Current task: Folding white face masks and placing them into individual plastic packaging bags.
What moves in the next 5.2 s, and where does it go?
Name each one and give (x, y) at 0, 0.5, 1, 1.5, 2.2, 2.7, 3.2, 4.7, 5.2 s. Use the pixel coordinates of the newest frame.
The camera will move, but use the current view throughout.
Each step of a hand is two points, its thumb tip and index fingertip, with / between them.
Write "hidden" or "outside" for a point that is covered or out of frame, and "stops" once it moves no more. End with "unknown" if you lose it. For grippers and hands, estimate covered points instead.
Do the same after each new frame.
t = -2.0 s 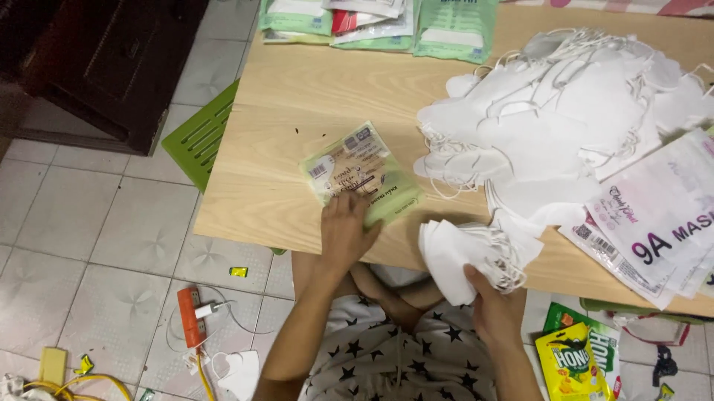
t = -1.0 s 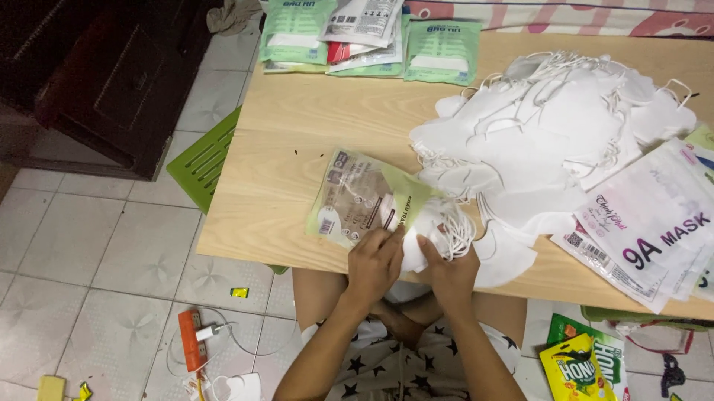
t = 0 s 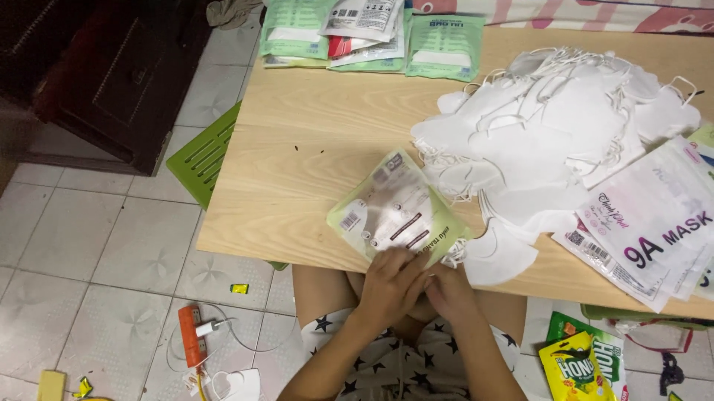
green plastic mask bag: (396, 214) (394, 223) (386, 216) (401, 226) (397, 216) (394, 217) (396, 221) (422, 328) (427, 331)
stack of folded white masks: (402, 223) (393, 228) (381, 222) (383, 222) (378, 212) (372, 217) (372, 222) hidden hidden
left hand: (432, 266)/(433, 254) (387, 257)/(383, 237) (380, 251)/(380, 233) (397, 258)/(384, 231) (400, 256)/(393, 234) (398, 256)/(394, 238) (405, 266)/(389, 235) (394, 319)/(395, 295) (378, 322)/(383, 317)
right hand: (423, 265)/(430, 242) (413, 274)/(416, 240) (434, 269)/(441, 233) (433, 271)/(427, 254) (444, 266)/(435, 243) (442, 270)/(428, 248) (427, 281)/(418, 257) (446, 355)/(456, 353) (478, 329)/(474, 323)

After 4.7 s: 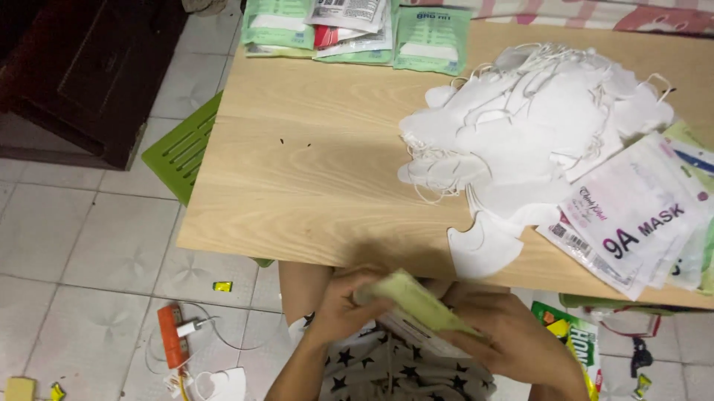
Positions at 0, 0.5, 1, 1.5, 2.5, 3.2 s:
green plastic mask bag: (422, 314) (426, 316) (402, 354) (398, 367) (414, 344) (434, 297)
left hand: (392, 306)/(391, 282) (375, 310)/(380, 305) (364, 363)/(367, 346) (366, 357)/(364, 362) (397, 334)/(386, 302) (393, 297)/(393, 309)
right hand: (446, 338)/(456, 336) (474, 311)/(470, 305) (440, 336)/(433, 327) (431, 356)/(429, 345) (431, 336)/(430, 334) (474, 300)/(466, 296)

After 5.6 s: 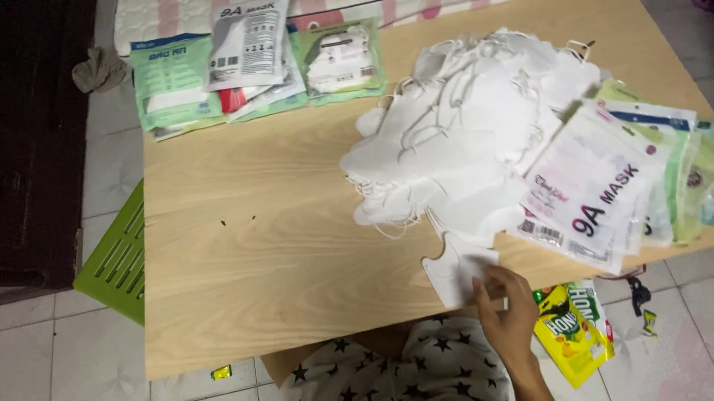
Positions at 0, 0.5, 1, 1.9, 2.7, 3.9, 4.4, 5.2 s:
white face mask: hidden (462, 184) (441, 233) (367, 264) (351, 241) hidden hidden hidden
white face mask: hidden hidden hidden hidden (465, 223) (348, 253) (350, 257) (360, 263)
right hand: (477, 285)/(489, 270) (466, 193)/(504, 163) (467, 227)/(466, 226) (390, 268)/(392, 253) (493, 225)/(483, 219) (356, 245)/(357, 231) (355, 250)/(359, 241) (378, 266)/(378, 261)

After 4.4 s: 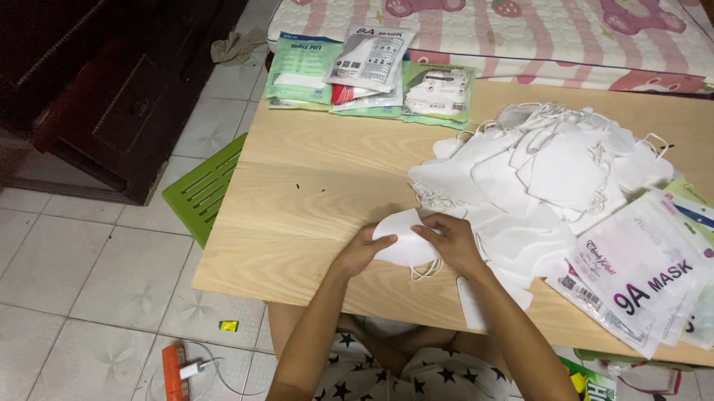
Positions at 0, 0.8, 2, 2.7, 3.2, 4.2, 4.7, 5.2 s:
white face mask: hidden hidden (409, 236) (390, 227) hidden hidden hidden (416, 245)
white face mask: hidden hidden (519, 229) (428, 242) (408, 242) (409, 240) (411, 243) hidden
right hand: (412, 231)/(417, 225) (429, 250)/(430, 246) (552, 242)/(548, 239) (448, 235)/(449, 222) (429, 237)/(431, 229) (424, 234)/(429, 227) (425, 243)/(433, 245) (470, 252)/(477, 249)

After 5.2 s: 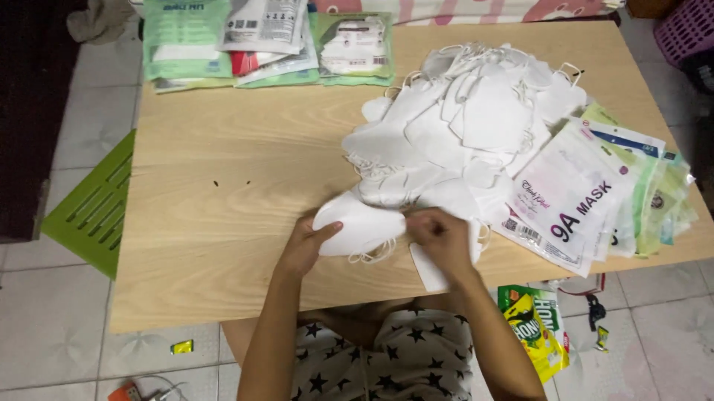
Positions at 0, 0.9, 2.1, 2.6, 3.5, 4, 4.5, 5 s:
white face mask: (357, 225) (339, 219) hidden (351, 223) (352, 223) (351, 224) (356, 228) (346, 220)
white face mask: (448, 200) (387, 225) (347, 220) hidden hidden hidden hidden hidden
left hand: (337, 222)/(339, 221) (333, 221)/(336, 216) (324, 213)/(339, 217) (345, 220)/(349, 211) (345, 220)/(350, 208) (352, 223)/(338, 243) (339, 222)/(340, 222) (326, 220)/(328, 210)
right hand: (411, 222)/(418, 218) (400, 249)/(402, 248) (356, 239)/(358, 245) (374, 230)/(371, 214) (358, 231)/(363, 203) (349, 224)/(372, 213) (400, 222)/(404, 221) (468, 208)/(461, 194)

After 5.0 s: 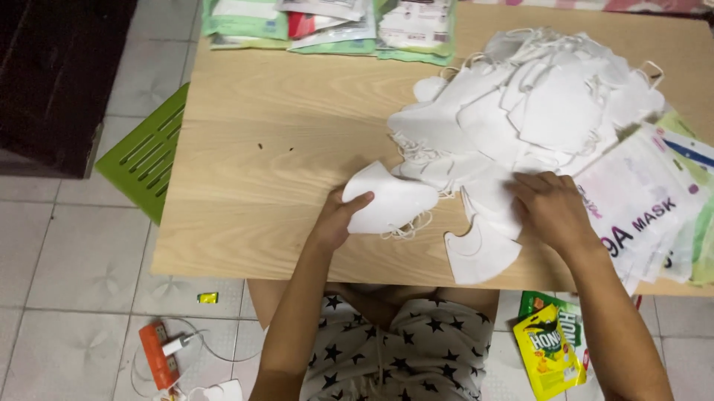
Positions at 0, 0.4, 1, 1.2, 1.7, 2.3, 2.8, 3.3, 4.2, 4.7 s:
white face mask: (387, 200) (386, 201) (370, 193) (367, 184) hidden hidden (389, 207) (392, 204) (360, 184) hidden
white face mask: (496, 195) (505, 201) (401, 232) (392, 212) (383, 209) (386, 215) hidden hidden hidden hidden
white face mask: hidden hidden hidden hidden hidden hidden (523, 191) (499, 193) (386, 211) (383, 211)
left hand: (368, 198)/(370, 189) (369, 201)/(372, 191) (372, 199)/(373, 195) (370, 196)/(373, 194) (373, 199)/(376, 196) (381, 212)/(379, 201) (384, 209)/(384, 204) (377, 196)/(375, 194) (365, 194)/(370, 193) (374, 199)/(378, 193)
right hand: (518, 203)/(512, 187) (551, 197)/(541, 177) (415, 218)/(413, 209) (415, 205)/(415, 199) (399, 201)/(403, 193) (401, 206)/(404, 197) (396, 205)/(410, 193) (526, 204)/(506, 184) (401, 194)/(403, 186) (392, 196)/(401, 187)

